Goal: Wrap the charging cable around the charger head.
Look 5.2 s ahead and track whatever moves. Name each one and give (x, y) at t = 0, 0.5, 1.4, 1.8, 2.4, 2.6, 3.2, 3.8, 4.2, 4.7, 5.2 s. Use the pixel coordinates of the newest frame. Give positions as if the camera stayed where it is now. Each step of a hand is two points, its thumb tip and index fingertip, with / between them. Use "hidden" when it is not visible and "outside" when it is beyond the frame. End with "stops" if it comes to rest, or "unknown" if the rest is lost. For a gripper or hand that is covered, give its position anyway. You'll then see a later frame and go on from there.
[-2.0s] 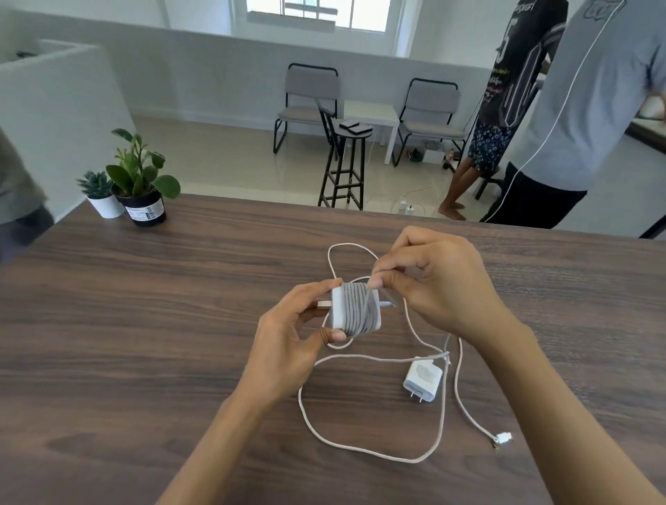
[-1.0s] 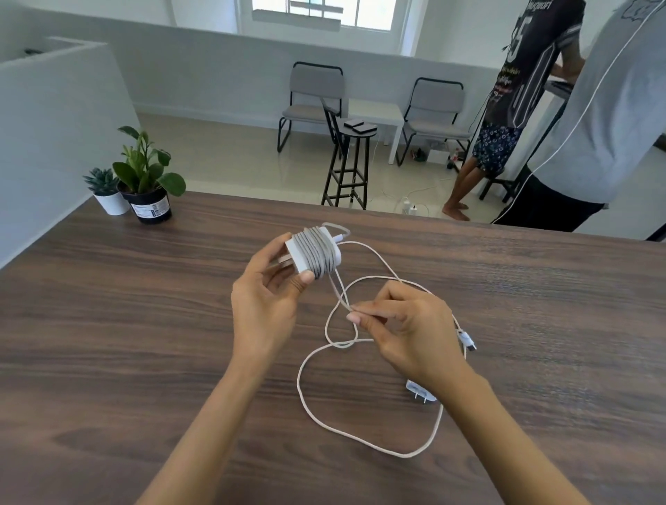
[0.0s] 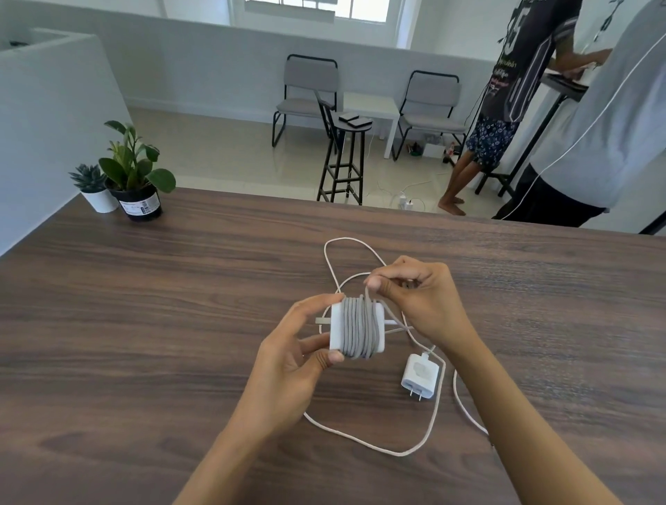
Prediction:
white charger with gray cable: (357, 327) (351, 325) (323, 298) (324, 309) (317, 325) (317, 326) (314, 324) (317, 322) (321, 325) (327, 326) (330, 331)
left hand: (345, 345)/(343, 296) (339, 346)/(334, 291) (308, 303)/(318, 269) (303, 306)/(321, 281) (322, 334)/(306, 289) (321, 344)/(316, 291) (315, 333)/(318, 290) (315, 327)/(319, 292) (317, 330)/(326, 294) (321, 331)/(332, 292) (323, 333)/(338, 294)
right hand: (366, 282)/(364, 280) (365, 294)/(360, 291) (348, 314)/(344, 326) (345, 330)/(336, 332) (342, 340)/(335, 351) (343, 339)/(333, 352) (356, 332)/(334, 341) (369, 332)/(360, 330) (373, 314)/(362, 311) (364, 319)/(361, 311) (361, 322)/(353, 321)

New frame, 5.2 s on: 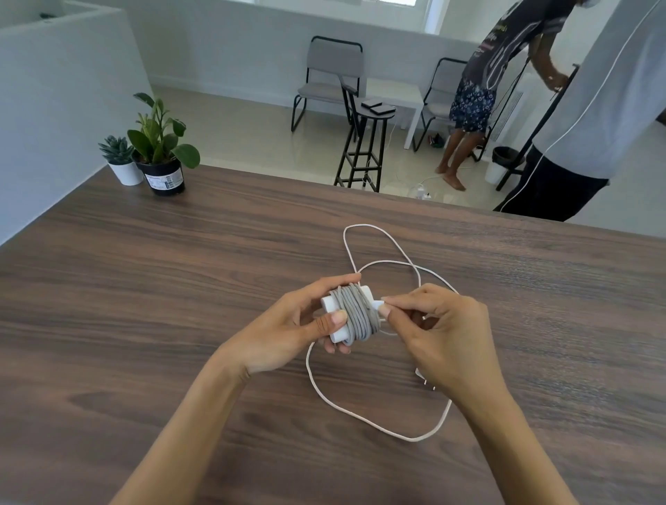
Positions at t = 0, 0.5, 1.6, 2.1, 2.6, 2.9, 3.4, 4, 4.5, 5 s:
white charger with gray cable: (352, 312) (352, 300) (353, 309) (352, 304) stops
left hand: (345, 314)/(361, 277) (346, 303)/(359, 266) (348, 308)/(357, 275) (346, 308)/(354, 270) (353, 308)/(359, 268) (357, 308)/(362, 267) (349, 301)/(356, 264) (340, 306)/(358, 270) stops
right hand: (384, 306)/(376, 304) (386, 295)/(373, 279) (381, 302)/(374, 291) (377, 296)/(373, 286) (377, 298)/(375, 284) (385, 298)/(380, 286) (387, 294)/(376, 284) (381, 296)/(372, 290) stops

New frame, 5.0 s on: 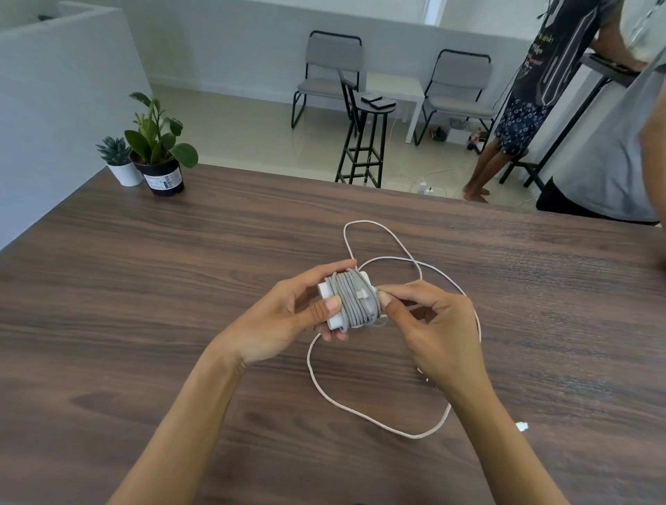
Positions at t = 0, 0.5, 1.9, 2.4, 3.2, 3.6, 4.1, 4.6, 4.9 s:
white charger with gray cable: (349, 300) (350, 291) (356, 272) (350, 278) (348, 288) (353, 290) (348, 279) (347, 289) (349, 282)
left hand: (340, 302)/(357, 265) (344, 295)/(354, 256) (359, 282)/(353, 243) (349, 290)/(345, 250) (348, 301)/(348, 260) (352, 301)/(350, 263) (344, 286)/(344, 249) (342, 292)/(344, 261) (343, 288)/(346, 257)
right hand: (381, 296)/(372, 289) (389, 299)/(375, 284) (388, 283)/(390, 275) (368, 284)/(371, 293) (361, 297)/(362, 318) (366, 306)/(361, 317) (353, 320)/(347, 330) (341, 341)/(349, 358) (339, 333)/(337, 345)

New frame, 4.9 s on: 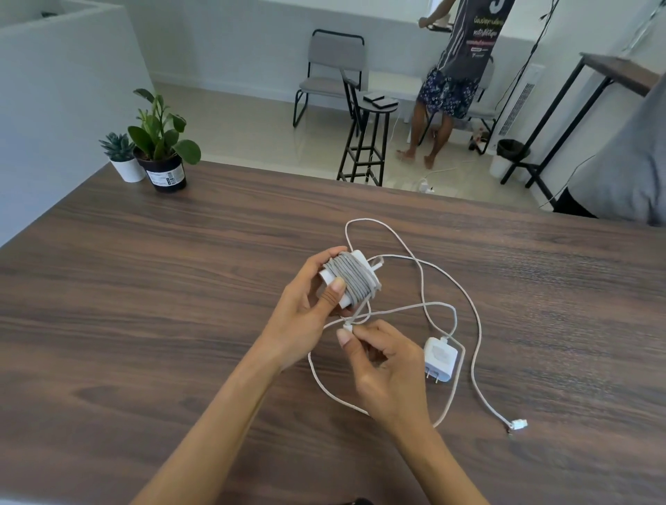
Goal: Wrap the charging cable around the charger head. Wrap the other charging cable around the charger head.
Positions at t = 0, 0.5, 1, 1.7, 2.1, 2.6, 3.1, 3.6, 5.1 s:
white charger with gray cable: (351, 278) (349, 282) (373, 291) (394, 298) (432, 294) (510, 265) (508, 277) (493, 278) (482, 288)
left hand: (345, 283)/(348, 253) (341, 287)/(345, 254) (362, 300)/(361, 276) (374, 309)/(375, 283) (414, 306)/(409, 277) (487, 285)/(474, 255) (494, 294)/(475, 267) (471, 295)/(456, 265) (280, 382)/(293, 352)
right hand: (340, 328)/(338, 340) (388, 306)/(394, 287) (386, 321)/(399, 286) (399, 332)/(414, 288) (439, 333)/(445, 280) (508, 295)/(521, 257) (508, 305)/(513, 270) (485, 309)/(493, 269) (382, 370)/(376, 342)

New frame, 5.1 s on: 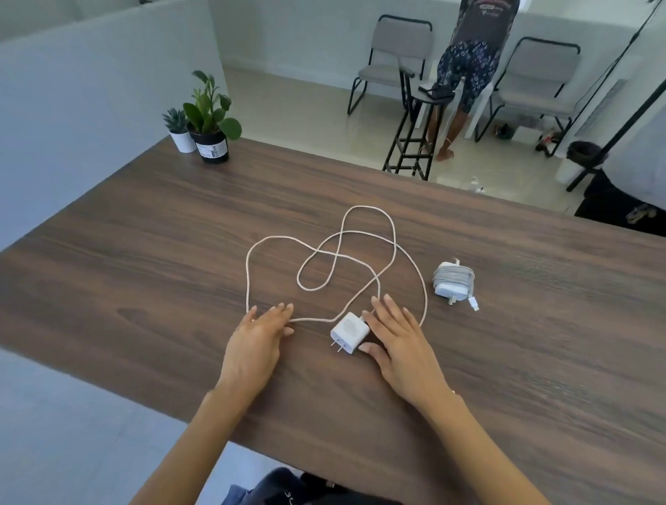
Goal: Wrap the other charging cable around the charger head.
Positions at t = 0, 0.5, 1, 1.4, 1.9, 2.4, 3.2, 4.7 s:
white charger with white cable: (350, 332) (339, 341) (349, 295) (339, 267) (309, 243) (321, 225) (357, 271) (365, 280)
left hand: (274, 333)/(289, 310) (353, 350)/(345, 310) (367, 313)/(351, 268) (341, 289)/(329, 241) (303, 256)/(300, 227) (324, 245)/(304, 209) (348, 293)/(345, 250) (358, 301)/(359, 254)
right hand: (364, 339)/(366, 316) (369, 337)/(361, 340) (403, 284)/(384, 279) (387, 263)/(373, 251) (394, 231)/(390, 226) (349, 285)/(325, 270) (378, 224)/(376, 221) (393, 202)/(388, 204)

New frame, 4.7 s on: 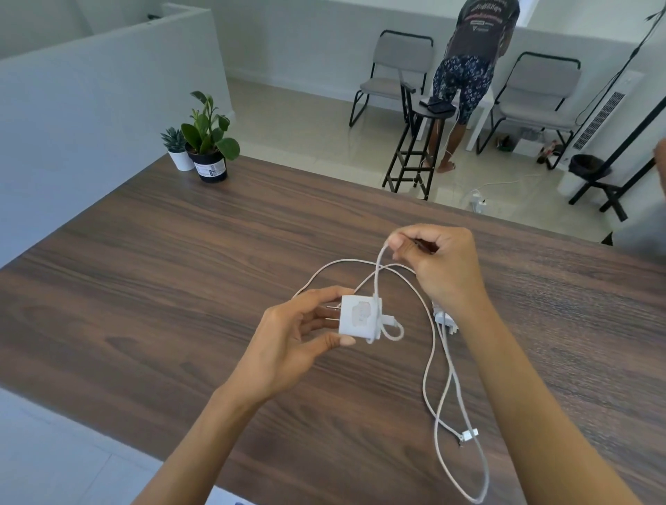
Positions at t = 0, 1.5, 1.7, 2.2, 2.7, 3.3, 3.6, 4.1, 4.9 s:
white charger with white cable: (360, 317) (373, 312) (372, 310) (345, 249) (373, 308) (380, 301) (330, 228) (342, 263) (395, 301)
left hand: (353, 341)/(354, 291) (363, 334)/(362, 286) (360, 333)/(363, 284) (347, 270)/(329, 234) (365, 332)/(364, 282) (380, 338)/(372, 276) (331, 252)/(317, 210) (340, 284)/(328, 247) (385, 339)/(384, 276)
right hand: (390, 236)/(385, 239) (386, 263)/(383, 264) (383, 266)/(382, 269) (366, 315)/(358, 319) (396, 285)/(391, 289) (404, 273)/(401, 268) (374, 312)/(374, 306) (375, 327)/(369, 326) (402, 271)/(401, 263)

